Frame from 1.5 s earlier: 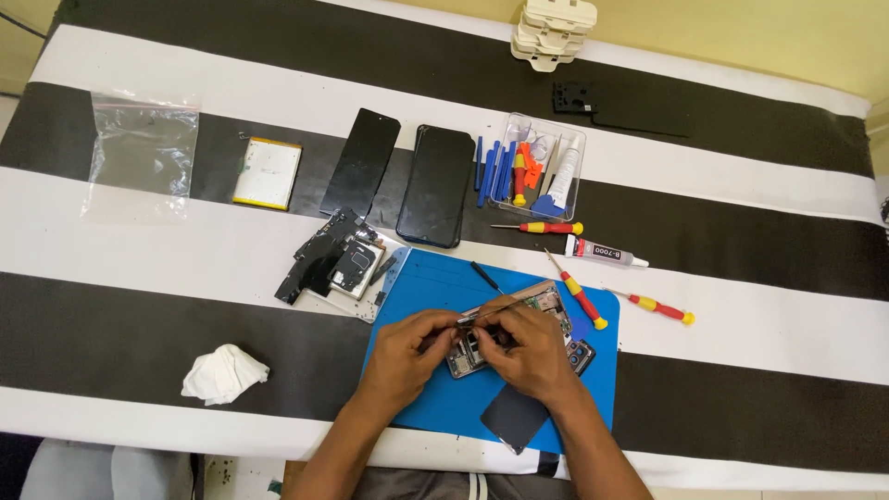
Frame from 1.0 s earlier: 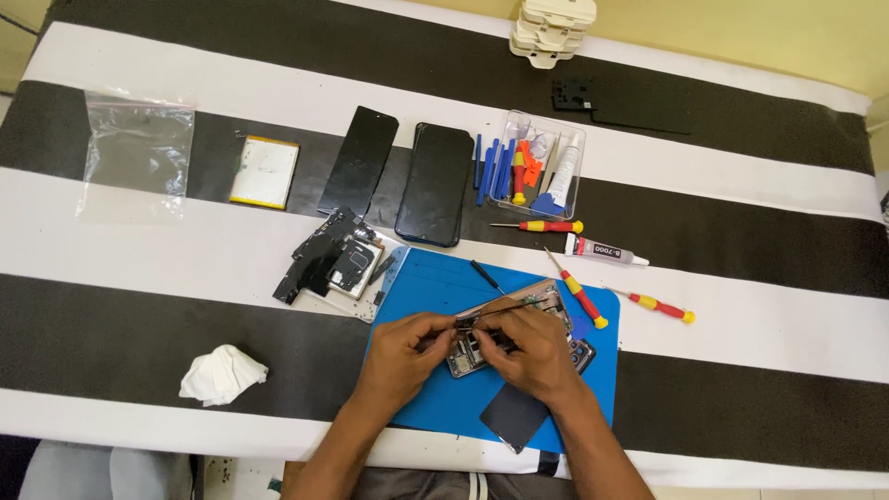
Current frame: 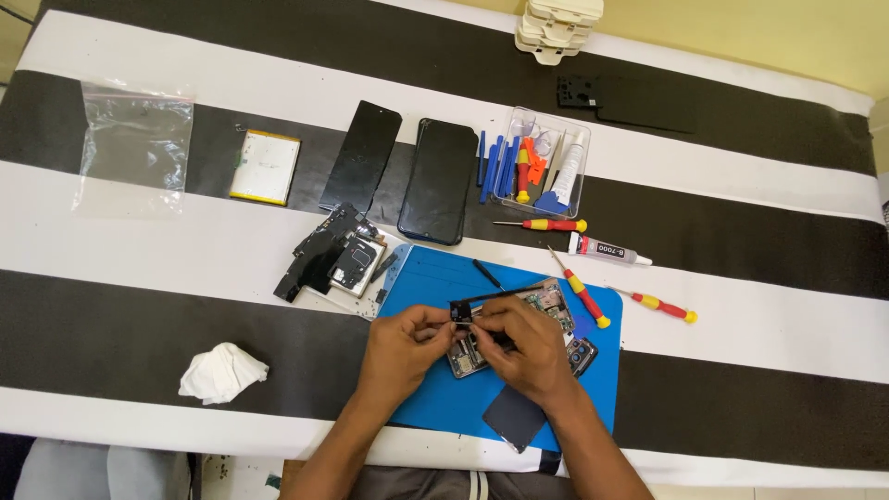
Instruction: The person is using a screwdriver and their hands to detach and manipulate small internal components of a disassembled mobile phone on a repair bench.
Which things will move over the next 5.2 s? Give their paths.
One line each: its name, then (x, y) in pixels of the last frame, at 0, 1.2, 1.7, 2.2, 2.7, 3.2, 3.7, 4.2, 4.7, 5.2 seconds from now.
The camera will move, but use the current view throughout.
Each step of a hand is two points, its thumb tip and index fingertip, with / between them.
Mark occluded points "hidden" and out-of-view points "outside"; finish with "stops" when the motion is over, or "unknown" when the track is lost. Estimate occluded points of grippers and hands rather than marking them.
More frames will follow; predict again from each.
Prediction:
black L-shaped speaker bracket: (469, 304) (471, 297) (472, 294) (473, 294) (474, 294) (475, 294) (476, 308) (478, 320) (474, 322) (472, 311)
left hand: (452, 329)/(452, 315) (454, 326)/(456, 311) (455, 326)/(458, 311) (456, 335)/(446, 348) (458, 331)/(452, 338) (449, 323)/(455, 297) (464, 327)/(465, 292) (454, 325)/(474, 323) (459, 332)/(476, 332) (446, 302)/(464, 297)
right hand: (471, 321)/(476, 326) (473, 314)/(473, 318) (477, 316)/(476, 320) (391, 305)/(395, 303) (386, 301)/(392, 301) (523, 306)/(521, 282) (527, 314)/(519, 309) (530, 334)/(526, 334) (520, 345)/(520, 343) (524, 310)/(517, 307)

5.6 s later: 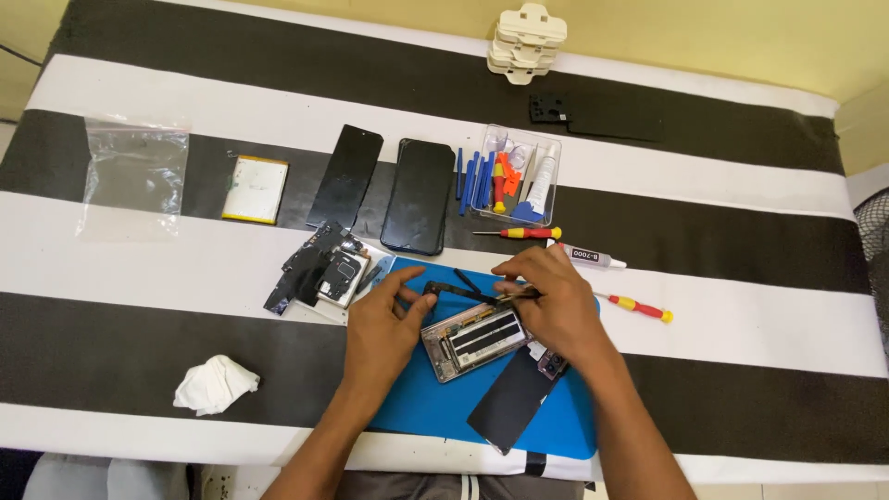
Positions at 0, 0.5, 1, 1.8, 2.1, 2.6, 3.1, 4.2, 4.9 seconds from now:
black L-shaped speaker bracket: (453, 289) (436, 281) stops
left hand: (426, 297)/(418, 272) (422, 298)/(412, 278) (444, 338)/(440, 319) (447, 342)/(446, 324) (475, 368)/(472, 315) (475, 369)/(472, 317) (475, 369)/(472, 316) (481, 351)/(482, 316) (479, 348)/(474, 322)
right hand: (500, 283)/(496, 274) (497, 295)/(487, 280) (535, 307)/(518, 285) (530, 309)/(515, 300) (527, 302)/(505, 298) (523, 304)/(503, 299) (524, 305)/(505, 302) (520, 307)/(504, 303) (511, 308)/(501, 307)

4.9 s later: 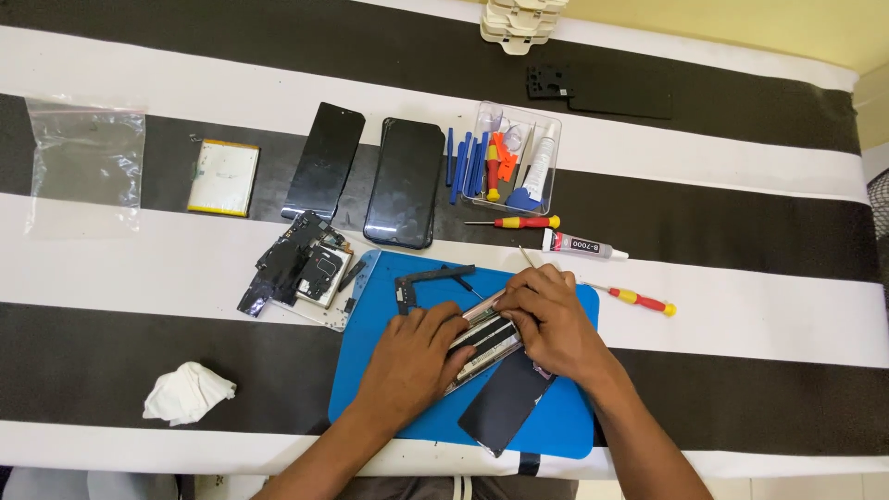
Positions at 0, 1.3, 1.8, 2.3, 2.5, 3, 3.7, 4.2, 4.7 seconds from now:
left hand: (471, 349)/(465, 321) (461, 382)/(451, 345) (460, 381)/(453, 345) (462, 380)/(453, 344) (462, 380)/(451, 344) (461, 380)/(452, 344) (463, 381)/(443, 339) (459, 379)/(431, 339) (461, 379)/(432, 339)
right hand: (505, 307)/(494, 305) (490, 312)/(476, 312) (497, 309)/(481, 310) (495, 310)/(480, 312) (496, 308)/(478, 312) (500, 305)/(478, 313) (499, 310)/(478, 319) (473, 324)/(459, 327) (467, 327)/(455, 325)

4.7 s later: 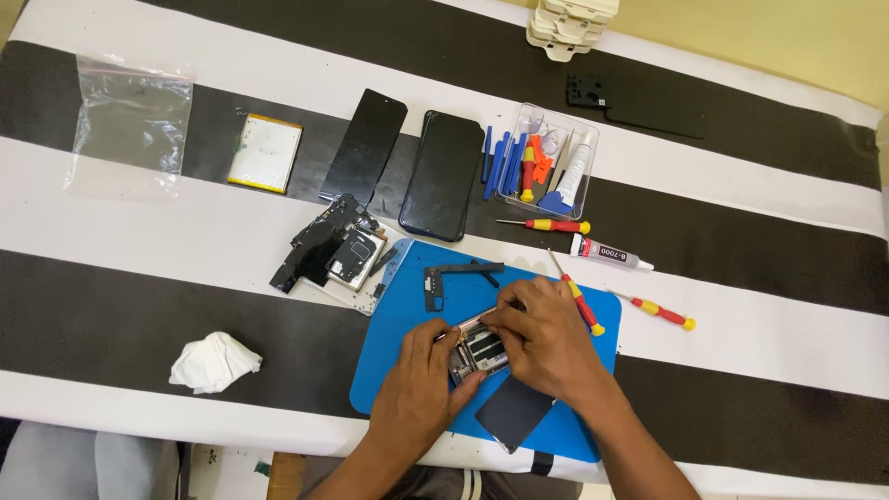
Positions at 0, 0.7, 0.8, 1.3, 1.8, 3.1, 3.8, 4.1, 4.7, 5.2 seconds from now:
metal tweezers: hidden hidden hidden hidden hidden (490, 339) (498, 337) (537, 325) (614, 338) (611, 339)
left hand: (482, 373)/(455, 331) (481, 376)/(457, 330) (482, 376)/(456, 329) (483, 375)/(458, 330) (476, 368)/(454, 328) (475, 368)/(459, 322) (471, 365)/(464, 323) (465, 358)/(466, 331) (463, 357)/(466, 324) (468, 362)/(467, 342)
right hand: (495, 322)/(484, 319) (478, 313)/(478, 322) (479, 313)/(479, 322) (482, 316)/(479, 319) (495, 336)/(483, 324) (489, 347)/(498, 341) (496, 345)/(507, 339) (533, 330)/(544, 321) (604, 341)/(606, 324) (611, 351)/(620, 331)

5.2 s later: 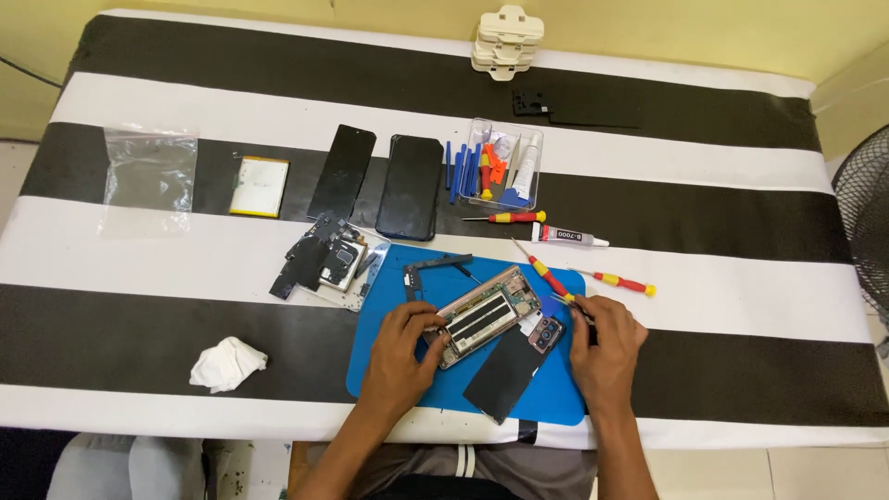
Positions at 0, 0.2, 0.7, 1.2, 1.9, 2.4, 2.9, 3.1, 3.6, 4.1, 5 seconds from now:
metal tweezers: (572, 306) (508, 311) (452, 281) (449, 276) (453, 284) (452, 288) hidden hidden hidden hidden hidden
right hand: (574, 316)/(579, 297) (513, 329)/(509, 310) (481, 316)/(470, 300) (476, 318)/(468, 302) (475, 320)/(470, 303) (480, 321)/(469, 305) (467, 322)/(458, 301) (466, 323)/(456, 305) (465, 330)/(454, 305) (498, 335)/(492, 315) (528, 311)/(526, 287)

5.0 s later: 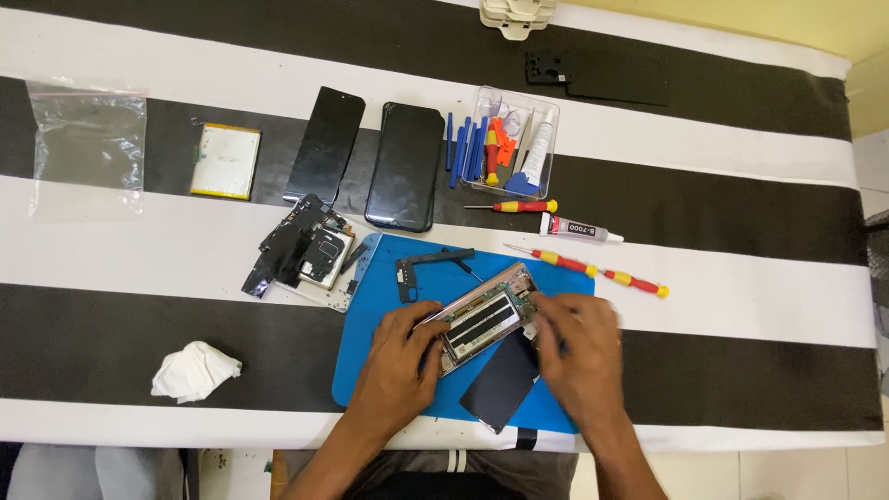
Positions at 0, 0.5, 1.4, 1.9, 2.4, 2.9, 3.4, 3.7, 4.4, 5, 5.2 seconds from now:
left hand: (440, 344)/(446, 324) (432, 347)/(442, 329) (446, 342)/(452, 319) (443, 342)/(438, 334) (438, 342)/(434, 323) (433, 350)/(432, 335) stops
right hand: (537, 322)/(536, 296) (467, 319)/(465, 310) (472, 312)/(469, 311) (473, 312)/(468, 308) (464, 330)/(454, 315) (452, 338)/(451, 322) (464, 329)/(451, 315) (503, 300)/(494, 286) (571, 325)/(570, 313) (492, 335)/(489, 308) (498, 331)/(489, 309)

